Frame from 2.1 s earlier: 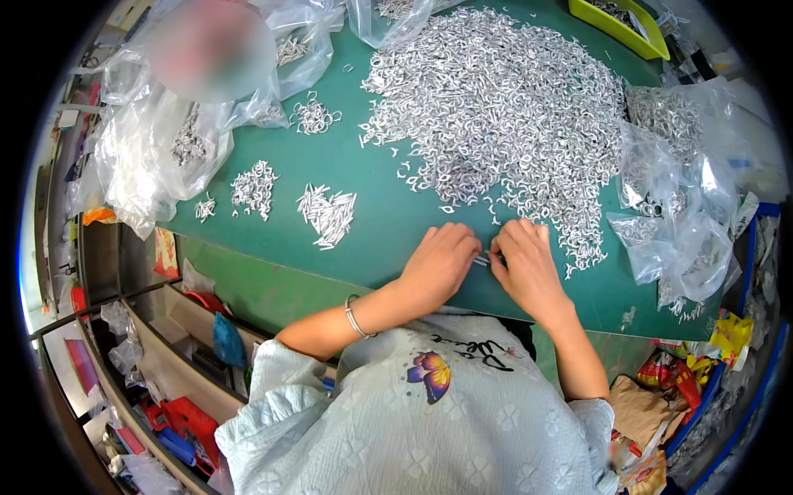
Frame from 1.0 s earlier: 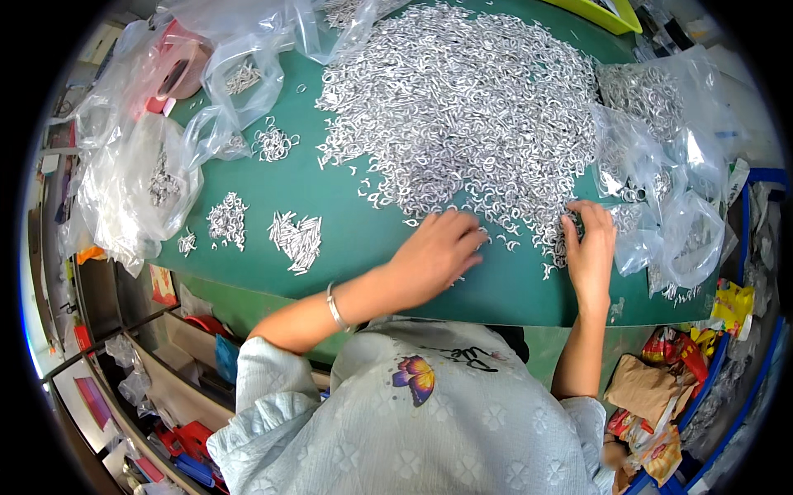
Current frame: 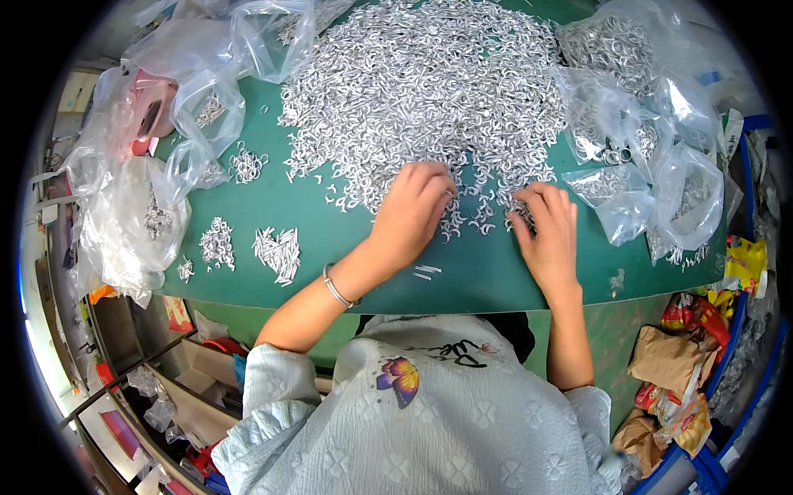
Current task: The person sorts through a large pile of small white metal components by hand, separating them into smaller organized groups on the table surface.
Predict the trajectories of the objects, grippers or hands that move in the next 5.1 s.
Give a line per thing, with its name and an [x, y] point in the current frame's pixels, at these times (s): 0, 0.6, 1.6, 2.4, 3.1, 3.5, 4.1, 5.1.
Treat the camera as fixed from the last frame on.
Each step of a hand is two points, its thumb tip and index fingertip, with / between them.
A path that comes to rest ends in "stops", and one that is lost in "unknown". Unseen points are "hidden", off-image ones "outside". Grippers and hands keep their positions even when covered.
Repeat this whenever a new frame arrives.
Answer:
small pile of white metal rods: [278, 254] [278, 254] [278, 254] [278, 254] [278, 254] [277, 255] [261, 252] [261, 252]
few white metal rods: [426, 271] [426, 271] hidden hidden [312, 252] stops
left hand: [442, 198]/[450, 185] [438, 197]/[449, 179] [426, 286]/[447, 262] [398, 297]/[408, 273] [318, 262]/[306, 245] [308, 255]/[258, 237] [292, 225]/[282, 209] [318, 168]/[312, 151]
right hand: [516, 213]/[522, 202] [499, 182]/[499, 175] [495, 247]/[500, 216] [449, 256]/[440, 237] [449, 255]/[444, 244] [337, 266]/[315, 228] [331, 222]/[315, 198] [399, 172]/[393, 153]

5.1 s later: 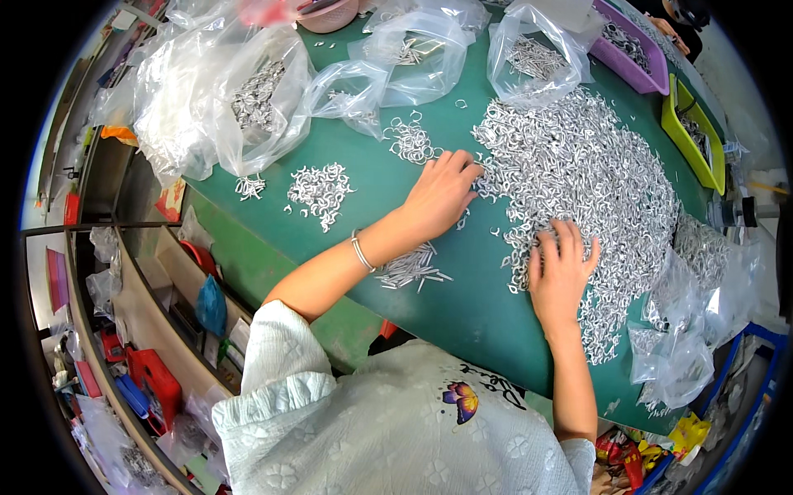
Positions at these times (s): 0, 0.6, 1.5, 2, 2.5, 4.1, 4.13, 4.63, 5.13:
left hand: [472, 195]/[480, 177] [500, 234]/[521, 216] [537, 220]/[538, 215] [527, 215]/[532, 212] [508, 242]/[515, 237] [521, 224]/[528, 215] [519, 222]/[525, 213] [519, 211]/[533, 201] [533, 201]/[531, 202]
right hand: [536, 250]/[543, 234] [552, 252]/[557, 244] [468, 296]/[469, 287] [573, 270]/[578, 265] [553, 255]/[561, 250] [556, 252]/[559, 251] [556, 252]/[559, 251] [495, 287]/[502, 286] [553, 213]/[558, 209]

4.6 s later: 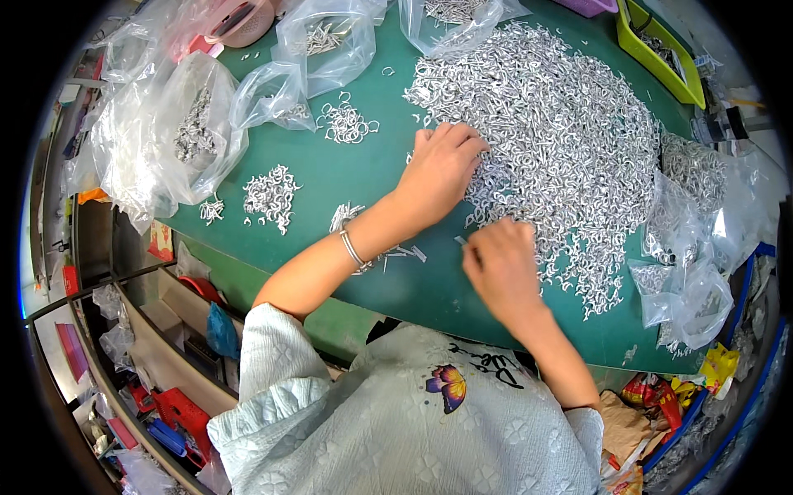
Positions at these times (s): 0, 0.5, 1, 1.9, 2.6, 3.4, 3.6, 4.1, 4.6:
left hand: [474, 165]/[486, 151] [489, 151]/[487, 152] [448, 238]/[454, 232] [469, 248]/[480, 238] [510, 219]/[525, 203] [414, 260]/[416, 252] [426, 262]/[436, 247] [419, 272]/[418, 267] [439, 267]/[450, 251]
right hand: [467, 251]/[473, 248] [513, 158]/[517, 153] [538, 214]/[542, 196] [530, 214]/[537, 207] [548, 222]/[550, 219] [536, 199]/[539, 196] [535, 201]/[538, 197] [537, 201]/[538, 198] [518, 240]/[521, 239]

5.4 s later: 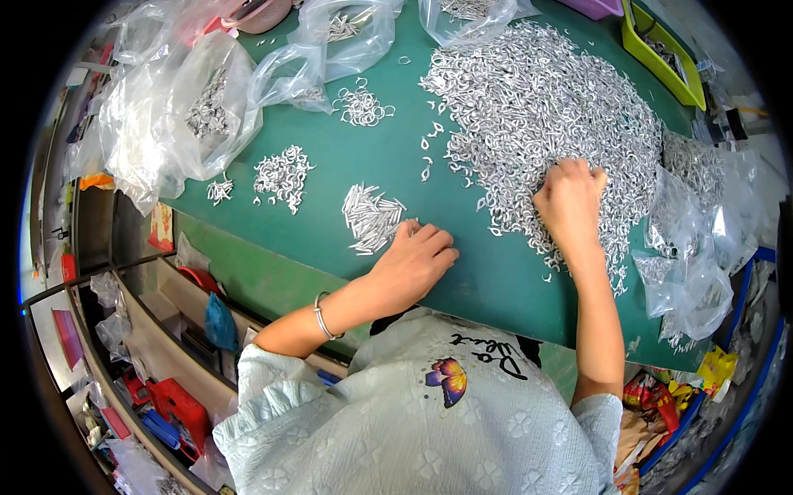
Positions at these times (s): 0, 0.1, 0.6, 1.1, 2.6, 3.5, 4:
left hand: [435, 268]/[452, 255] [439, 267]/[451, 256] [457, 266]/[472, 251] [445, 238]/[458, 209] [471, 174]/[473, 166] [461, 194]/[475, 180] [415, 249]/[433, 242]
right hand: [550, 186]/[550, 185] [551, 192]/[552, 191] [475, 182]/[476, 165] [538, 182]/[537, 169] [519, 197]/[526, 192] [486, 206]/[493, 199] [484, 202]/[492, 201]

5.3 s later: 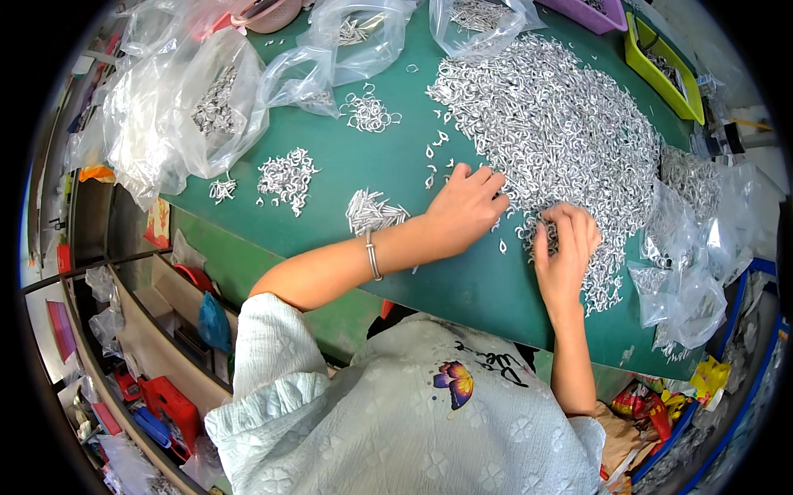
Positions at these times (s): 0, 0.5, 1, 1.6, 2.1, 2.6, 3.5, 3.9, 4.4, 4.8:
small pile of white metal rods: [374, 215] [374, 215] [374, 215] [374, 215] [374, 215] [374, 215] [374, 215] [389, 226] [382, 228] [371, 231]
left hand: [486, 210]/[496, 205] [463, 223]/[465, 216] [468, 234]/[478, 227] [500, 209]/[502, 204] [492, 203]/[497, 197] [495, 200]/[498, 195] [422, 221]/[431, 217] [375, 227]/[375, 196] [364, 250]/[367, 235] [417, 300]/[442, 319]
right hand: [538, 230]/[545, 213] [548, 238]/[550, 228] [528, 247]/[531, 240] [531, 235]/[533, 222] [518, 206]/[525, 202] [523, 205]/[525, 203] [444, 246]/[449, 243] [430, 257]/[427, 232] [414, 264]/[408, 224] [417, 281]/[407, 241]

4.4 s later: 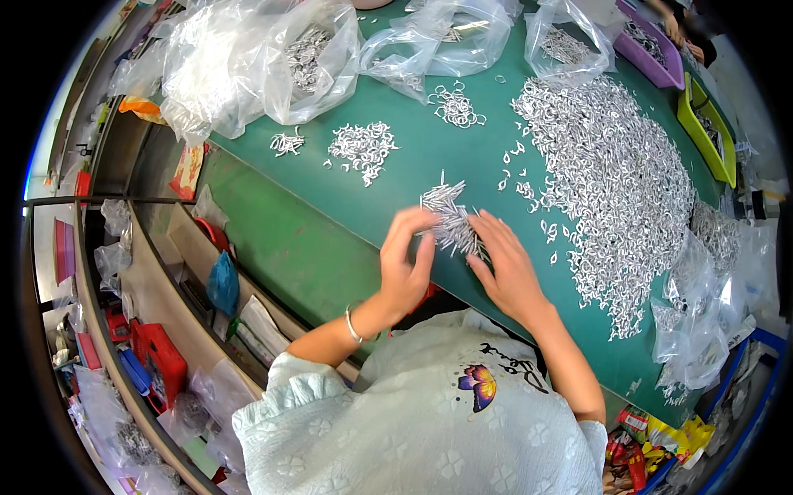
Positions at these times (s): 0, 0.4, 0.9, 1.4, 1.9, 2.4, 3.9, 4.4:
handful of thin white metal rods: hidden [465, 253] [455, 269] [434, 297] [437, 297] [442, 304] [448, 27] [450, 26]
left hand: [428, 235]/[434, 220] [455, 297]/[474, 321] [441, 248]/[485, 283] [444, 261]/[471, 278] [450, 267]/[471, 284] [452, 280]/[465, 291] [439, 23]/[435, 24] [404, 240]/[410, 222]
right hand: [468, 259]/[471, 220] [466, 277]/[467, 236] [461, 315]/[461, 275] [444, 333]/[436, 296] [450, 350]/[437, 319] [468, 322]/[462, 308] [494, 290]/[492, 284] [483, 260]/[479, 229]

